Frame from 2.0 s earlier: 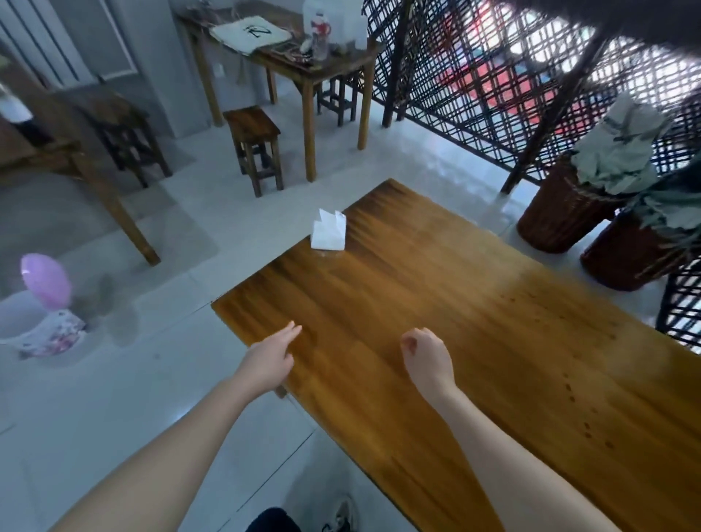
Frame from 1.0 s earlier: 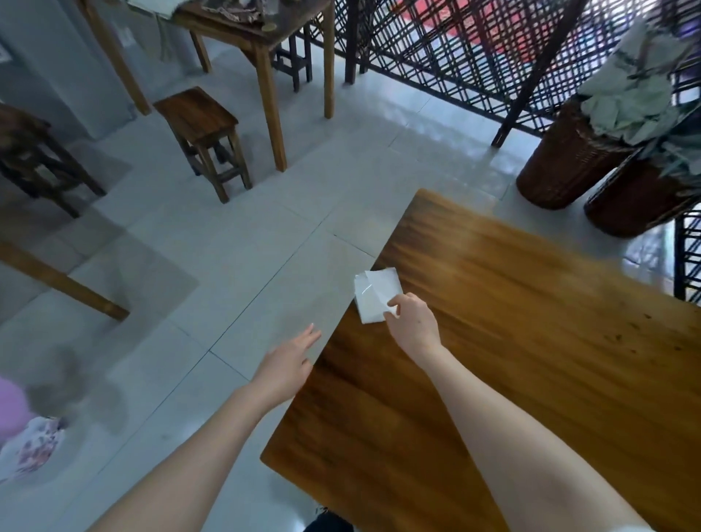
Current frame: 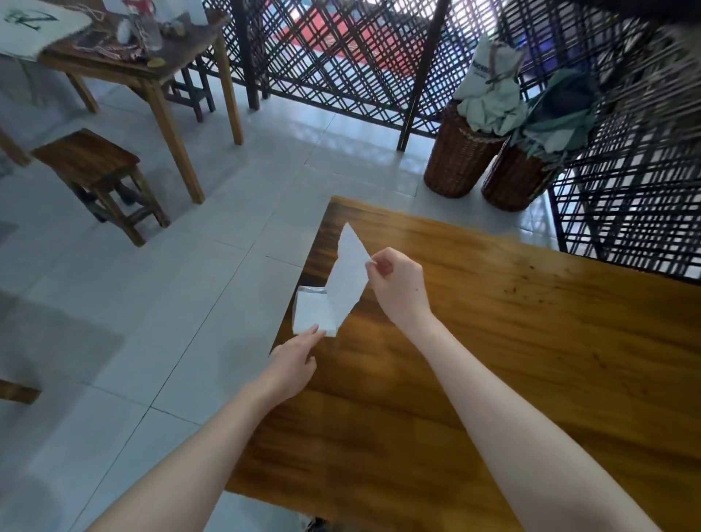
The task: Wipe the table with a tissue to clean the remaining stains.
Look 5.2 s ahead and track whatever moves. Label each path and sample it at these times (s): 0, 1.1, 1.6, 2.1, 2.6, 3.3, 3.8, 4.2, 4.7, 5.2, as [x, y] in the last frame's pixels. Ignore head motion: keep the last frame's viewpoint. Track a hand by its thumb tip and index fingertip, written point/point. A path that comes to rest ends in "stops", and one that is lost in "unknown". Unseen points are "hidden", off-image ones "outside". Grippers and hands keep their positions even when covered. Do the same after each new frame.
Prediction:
white paper tissue: [348, 274] [578, 408] [650, 438] [608, 436] [591, 422] [606, 421] [673, 394] [647, 379] [655, 367] [649, 376]
left hand: [313, 353]/[324, 324] [452, 409]/[467, 383] [481, 425]/[493, 399] [476, 411]/[492, 387] [483, 405]/[493, 380] [514, 388]/[522, 363] [518, 376]/[524, 350] [514, 361]/[518, 334] [518, 356]/[514, 333] [513, 355]/[512, 334]
right hand: [367, 264]/[367, 263] [585, 394]/[582, 397] [664, 428]/[658, 429] [608, 459]/[587, 445] [573, 436]/[560, 423] [591, 448]/[570, 416] [662, 407]/[650, 404] [622, 385]/[612, 380] [639, 376]/[629, 367] [634, 388]/[621, 374]

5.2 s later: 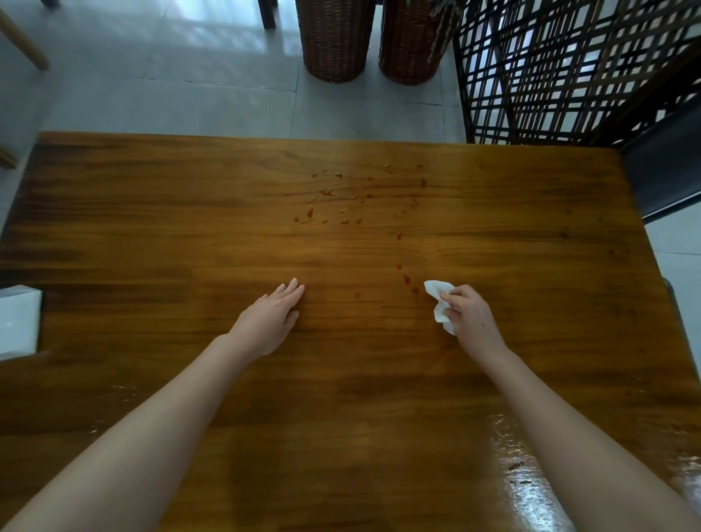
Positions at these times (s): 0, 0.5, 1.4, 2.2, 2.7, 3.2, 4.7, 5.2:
white paper tissue: [440, 301] [406, 292] [346, 297] [367, 275] [365, 280] [394, 244] [348, 201] [314, 196]
left hand: [295, 308]/[301, 278] [292, 329]/[302, 285] [288, 319]/[302, 284] [278, 319]/[302, 283] [291, 313]/[303, 281] [280, 278]/[282, 241] [279, 282]/[279, 222] [279, 283]/[279, 222]
right hand: [451, 306]/[442, 291] [416, 291]/[406, 290] [351, 308]/[345, 300] [369, 288]/[367, 273] [378, 293]/[364, 280] [407, 251]/[396, 247] [354, 204]/[348, 202] [320, 196]/[315, 198]

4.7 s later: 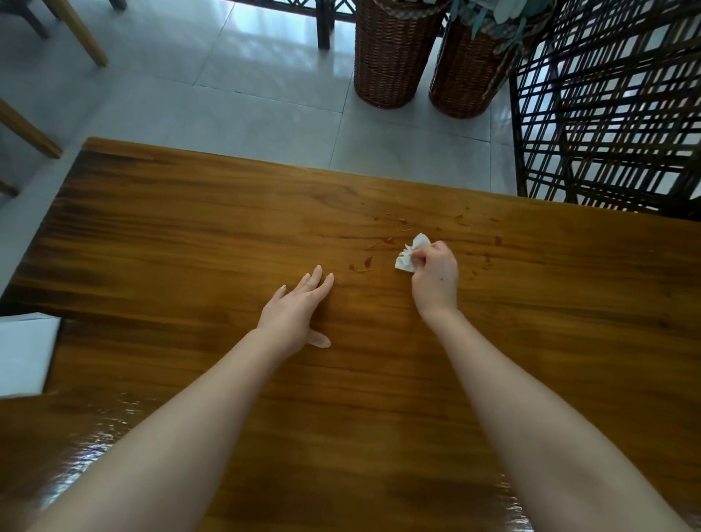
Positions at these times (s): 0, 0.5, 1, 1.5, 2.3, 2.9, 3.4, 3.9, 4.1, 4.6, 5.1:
white paper tissue: [412, 253] [375, 244] [360, 258] [410, 222] [398, 205] [437, 219] [423, 245] [462, 280] [483, 258] [489, 267] [485, 227]
right hand: [419, 258]/[411, 254] [382, 244]/[376, 246] [363, 265]/[357, 260] [414, 225]/[408, 225] [400, 204]/[396, 207] [437, 224]/[433, 226] [426, 252]/[420, 252] [464, 289]/[458, 285] [487, 265]/[480, 262] [493, 273]/[487, 269] [486, 234]/[479, 235]

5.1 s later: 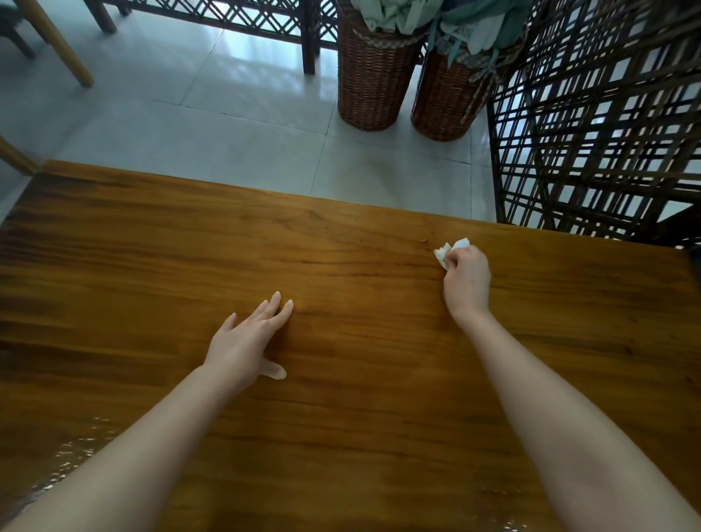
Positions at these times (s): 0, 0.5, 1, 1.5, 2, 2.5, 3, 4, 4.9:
white paper tissue: [450, 251] [443, 228] [431, 233] [392, 253] [445, 235] [455, 267] [415, 274] [369, 425] outside
left hand: [280, 371]/[290, 294] [282, 370]/[290, 293] [282, 369]/[290, 292] [283, 370]/[291, 292] [283, 371]/[291, 292] [281, 371]/[289, 293] [280, 373]/[290, 295] [218, 434]/[235, 368] [74, 525]/[90, 458]
right hand: [451, 259]/[445, 259] [448, 237]/[440, 234] [437, 241]/[429, 239] [398, 265]/[388, 261] [451, 245]/[437, 240] [455, 276]/[450, 267] [419, 278]/[413, 274] [382, 435]/[368, 423] outside

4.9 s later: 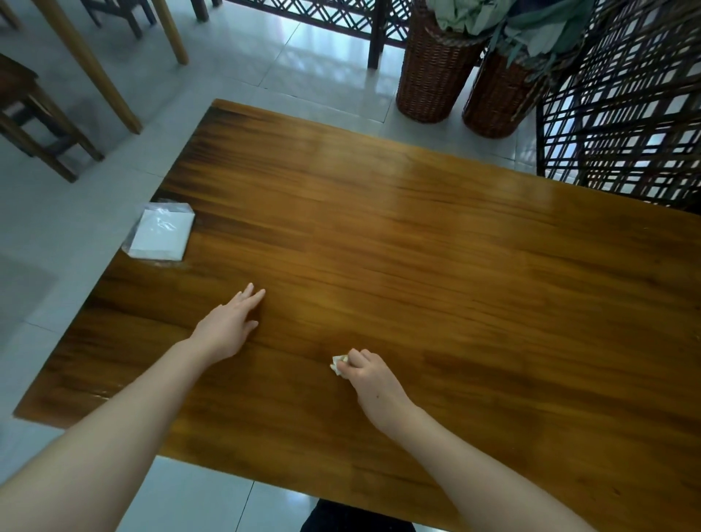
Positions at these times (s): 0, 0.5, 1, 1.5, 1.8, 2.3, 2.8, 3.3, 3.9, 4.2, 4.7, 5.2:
white paper tissue: [338, 364] [333, 334] [367, 398] [538, 462] [618, 479] [570, 502] [664, 531] outside outside outside outside outside
left hand: [255, 319]/[262, 283] [236, 327]/[243, 292] [286, 345]/[289, 303] [405, 378]/[410, 333] [439, 400]/[446, 354] [465, 422]/[471, 375] [497, 454]/[498, 399] [521, 478]/[524, 418] [518, 501]/[523, 434] [505, 504]/[518, 433] [504, 500]/[522, 435] [547, 503]/[527, 438]
right hand: [356, 376]/[335, 361] [355, 344]/[333, 334] [386, 410]/[364, 397] [551, 478]/[530, 459] [630, 498]/[612, 480] [578, 517]/[562, 501] outside outside outside outside outside outside

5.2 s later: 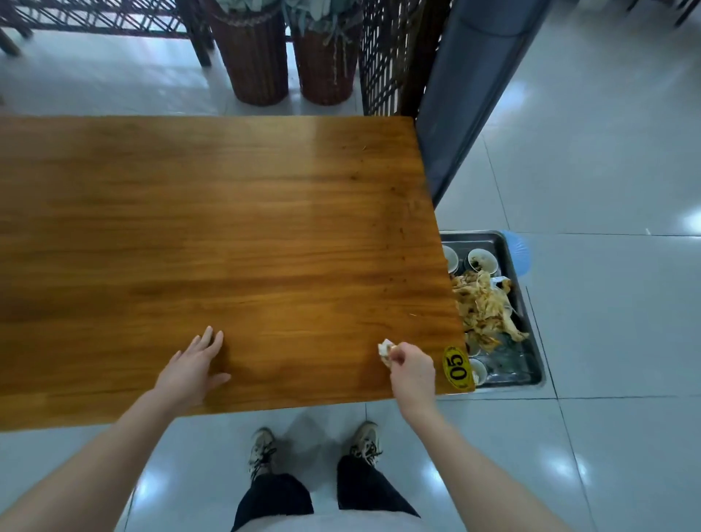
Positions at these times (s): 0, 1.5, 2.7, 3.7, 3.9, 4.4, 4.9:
white paper tissue: [386, 351] [397, 334] [409, 327] [378, 338] [385, 318] [375, 314] [367, 316]
left hand: [231, 370]/[220, 327] [254, 372]/[257, 322] [265, 361]/[250, 325] [279, 333]/[266, 305] [280, 332]/[267, 304] [277, 332]/[263, 303] [271, 333]/[255, 304]
right hand: [398, 360]/[390, 367] [406, 343]/[397, 345] [421, 330]/[414, 332] [388, 332]/[380, 336] [395, 314]/[389, 321] [378, 311]/[377, 322] [371, 311]/[370, 316]

